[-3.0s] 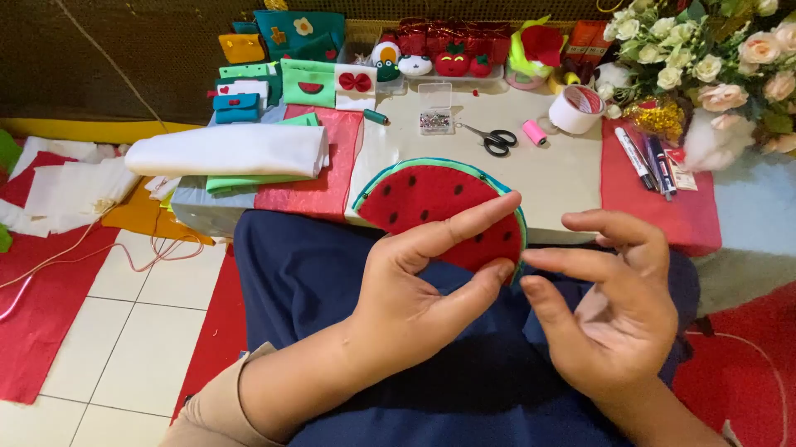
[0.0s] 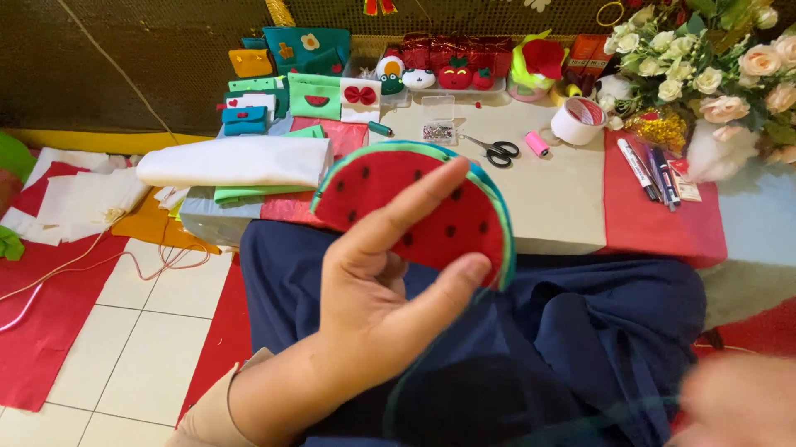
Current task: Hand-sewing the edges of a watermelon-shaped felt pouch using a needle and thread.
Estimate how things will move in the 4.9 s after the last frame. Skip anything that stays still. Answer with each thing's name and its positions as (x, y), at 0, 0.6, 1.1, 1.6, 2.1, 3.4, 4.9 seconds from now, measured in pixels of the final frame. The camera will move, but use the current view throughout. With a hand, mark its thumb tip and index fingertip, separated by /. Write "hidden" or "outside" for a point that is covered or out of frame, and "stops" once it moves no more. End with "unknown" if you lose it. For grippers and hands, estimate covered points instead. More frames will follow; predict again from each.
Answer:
watermelon-shaped felt pouch: (417, 209) (444, 224) (447, 221) (432, 241) (440, 236) (461, 243) (465, 249)
sewing needle with green thread: hidden (536, 316) (536, 313) (534, 306) (538, 334) (622, 194) hidden
left hand: (479, 274)/(460, 167) (508, 303)/(493, 188) (506, 300)/(492, 187) (510, 297)/(509, 226) (502, 312)/(501, 215) (510, 326)/(517, 214) (513, 330)/(521, 220)

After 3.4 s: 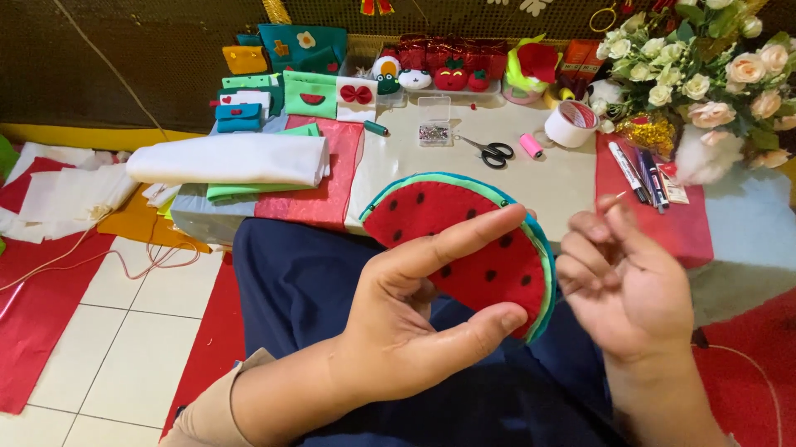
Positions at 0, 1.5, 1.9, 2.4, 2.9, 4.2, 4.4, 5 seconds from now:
watermelon-shaped felt pouch: (463, 246) (467, 252) (470, 257) (473, 258) (473, 260) stops
left hand: (512, 327)/(518, 218) (515, 331)/(522, 223) (519, 337)/(528, 230) stops
right hand: (620, 209)/(615, 202) (598, 261)/(605, 251) (550, 313)/(569, 306) (553, 326)/(566, 315) (553, 325)/(564, 316) (547, 330)/(558, 318) (546, 327)/(553, 315) (546, 323)/(552, 314)

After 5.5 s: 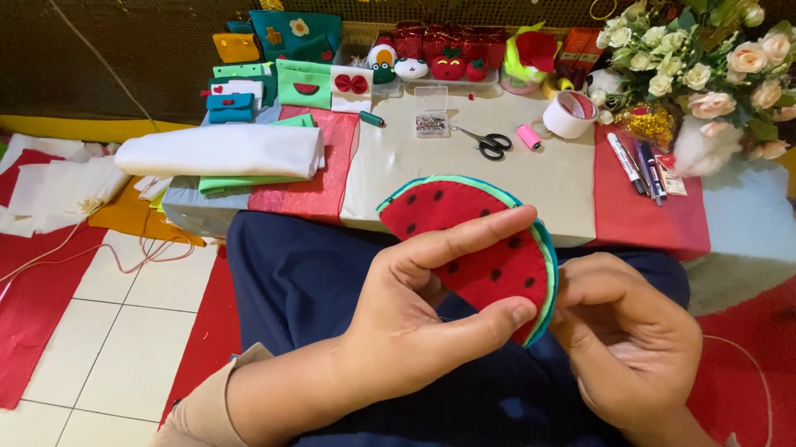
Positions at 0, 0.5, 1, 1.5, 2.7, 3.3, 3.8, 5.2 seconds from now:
watermelon-shaped felt pouch: (474, 248) (489, 258) (490, 256) (495, 267) (487, 263) (479, 258) (483, 260) (499, 272)
left hand: (520, 325)/(533, 221) (526, 328)/(541, 225) (527, 328)/(543, 223) (526, 334)/(548, 233) (528, 335)/(543, 232) (528, 334)/(541, 233) (529, 337)/(545, 237) (529, 337)/(551, 240)
right hand: (553, 318)/(556, 302) (546, 317)/(548, 302) (556, 321)/(567, 314) (553, 323)/(568, 313) (549, 321)/(561, 314) (548, 330)/(559, 314) (543, 329)/(564, 318) (535, 335)/(552, 316)

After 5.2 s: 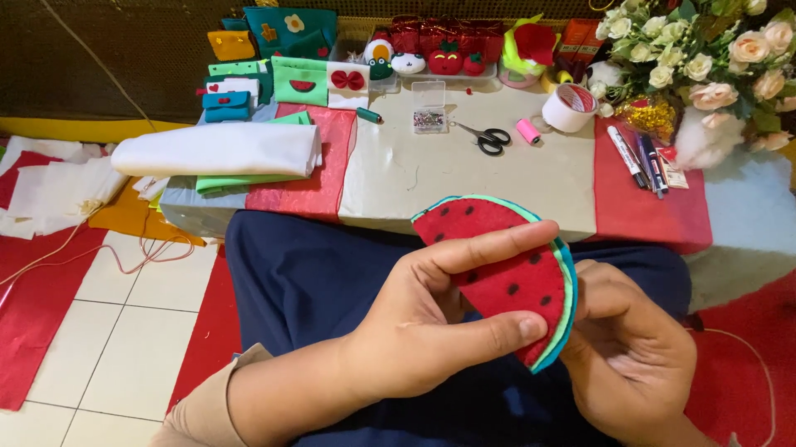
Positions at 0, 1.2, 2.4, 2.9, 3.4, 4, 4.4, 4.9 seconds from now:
watermelon-shaped felt pouch: (499, 271) (464, 247) (405, 212) (382, 199) (429, 215) (444, 234) stops
sewing needle with green thread: hidden hidden hidden hidden (619, 355) (541, 321) stops
left hand: (529, 337)/(552, 237) (519, 318)/(533, 227) (473, 265)/(481, 209) (456, 243)/(460, 189) (494, 280)/(497, 215) (512, 307)/(521, 237) stops
right hand: (536, 333)/(554, 314) (553, 321)/(580, 286) unknown

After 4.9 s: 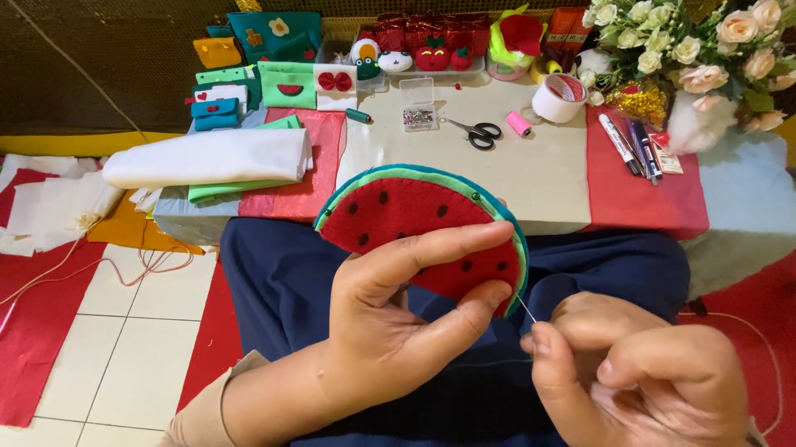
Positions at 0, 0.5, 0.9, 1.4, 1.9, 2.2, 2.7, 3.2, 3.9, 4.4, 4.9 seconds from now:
watermelon-shaped felt pouch: (424, 233) (425, 241) (421, 243) (424, 245) (430, 251) (434, 251) (442, 249) (450, 242) (456, 253) (445, 244) (445, 238)
left hand: (497, 299)/(501, 232) (502, 302)/(508, 244) (499, 303)/(504, 242) (499, 299)/(513, 241) (498, 308)/(514, 253) (494, 318)/(512, 254) (500, 325)/(515, 245) (501, 323)/(517, 227) (498, 332)/(513, 232) (490, 317)/(505, 218) (486, 315)/(499, 214)
right hand: (546, 344)/(621, 354) (521, 353)/(579, 344) (525, 332)/(556, 311) (512, 313)/(540, 317) (512, 320)/(542, 324) (514, 326)/(535, 317) (531, 336)/(596, 266) (516, 308)/(509, 283) (654, 279)/(646, 273) outside outside

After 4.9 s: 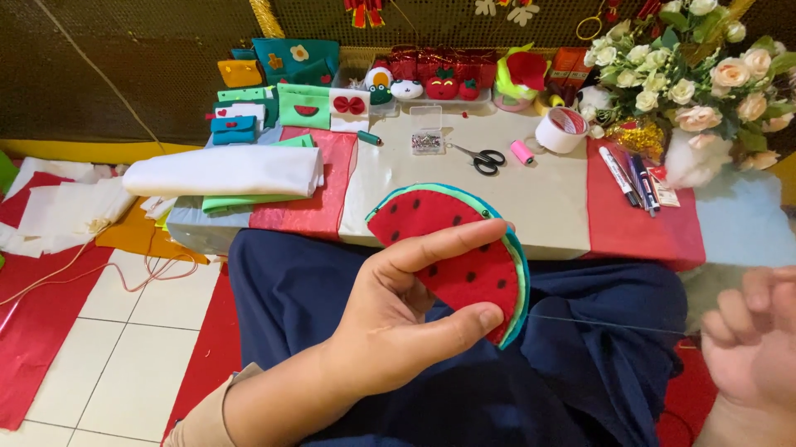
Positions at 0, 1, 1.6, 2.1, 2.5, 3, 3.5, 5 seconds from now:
watermelon-shaped felt pouch: (453, 253) (465, 263) (471, 270) (475, 272) (478, 275) (488, 280) (481, 279) (479, 279)
left hand: (489, 325)/(502, 234) (507, 328)/(518, 276) (510, 337)/(524, 282) (511, 340)/(528, 283) (513, 341)/(533, 282) (515, 342)/(541, 281) (513, 346)/(537, 286) (513, 347)/(538, 290)
right hand: (788, 287)/(780, 274) (637, 306)/(645, 295) (546, 343)/(557, 326) (543, 343)/(557, 328) (544, 343)/(559, 336) (540, 344)/(557, 342) (543, 349)/(553, 343) (547, 348)/(552, 343)

